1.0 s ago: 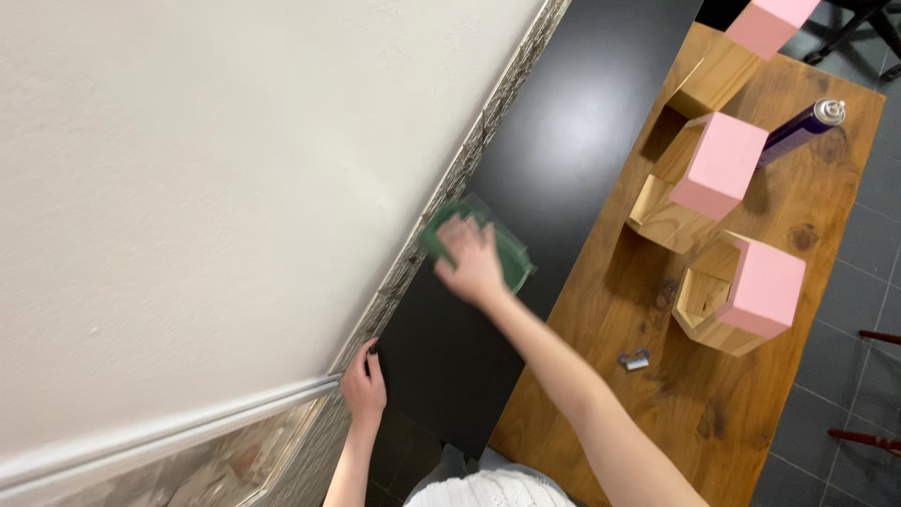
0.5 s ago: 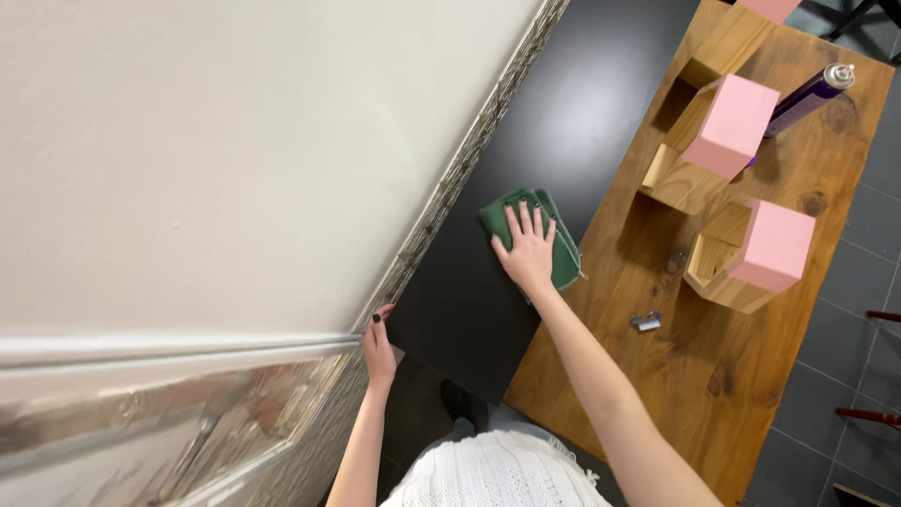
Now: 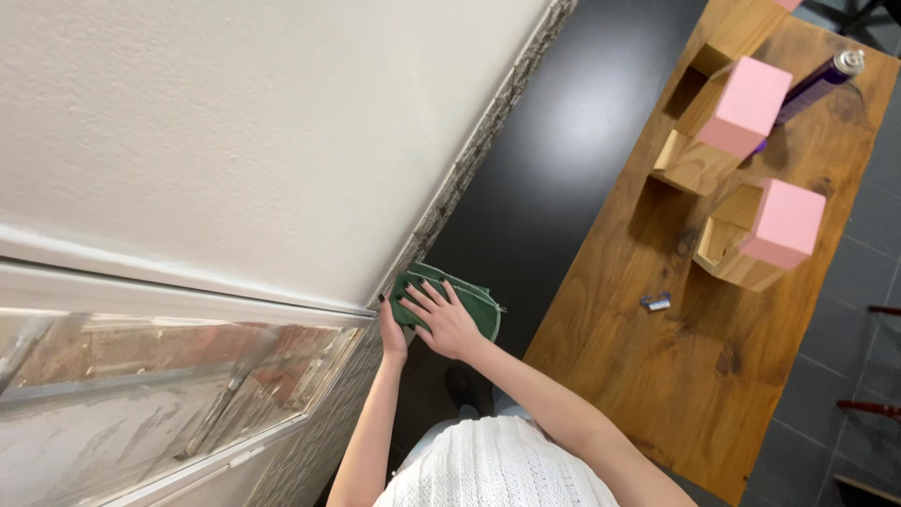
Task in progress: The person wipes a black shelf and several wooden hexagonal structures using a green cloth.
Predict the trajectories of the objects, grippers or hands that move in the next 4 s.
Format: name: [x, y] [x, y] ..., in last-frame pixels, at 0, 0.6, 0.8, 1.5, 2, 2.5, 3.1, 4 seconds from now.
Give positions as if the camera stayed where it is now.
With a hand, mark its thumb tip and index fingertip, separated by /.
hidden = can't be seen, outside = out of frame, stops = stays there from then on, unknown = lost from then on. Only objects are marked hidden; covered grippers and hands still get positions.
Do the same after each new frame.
green cloth: [446, 303] [455, 295] [477, 261] [529, 286] [576, 193] [631, 129] [543, 152] [556, 351]
left hand: [381, 294]/[396, 278] [383, 297]/[401, 280] [382, 295]/[400, 280] [402, 274]/[413, 269] [404, 274]/[417, 269] [409, 270]/[421, 264] [407, 272]/[418, 268] [492, 370]/[493, 349]
right hand: [416, 331]/[401, 300] [430, 322]/[415, 294] [448, 285]/[434, 259] [499, 314]/[486, 278] [550, 187]/[559, 159] [600, 107]/[614, 85] [517, 150]/[519, 117] [559, 386]/[557, 355]

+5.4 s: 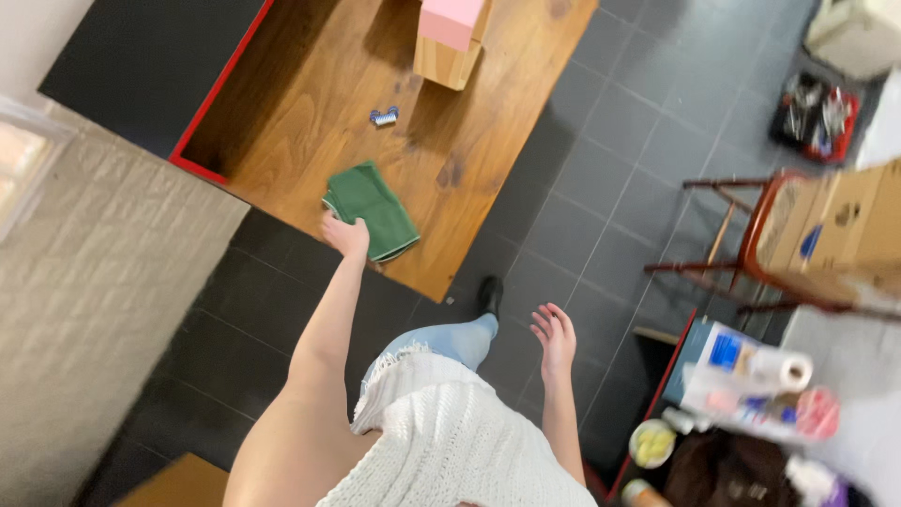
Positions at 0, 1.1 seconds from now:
left hand: [362, 216]/[337, 207] [410, 137]/[393, 118]
right hand: [553, 317]/[547, 305] [626, 134]/[617, 129]

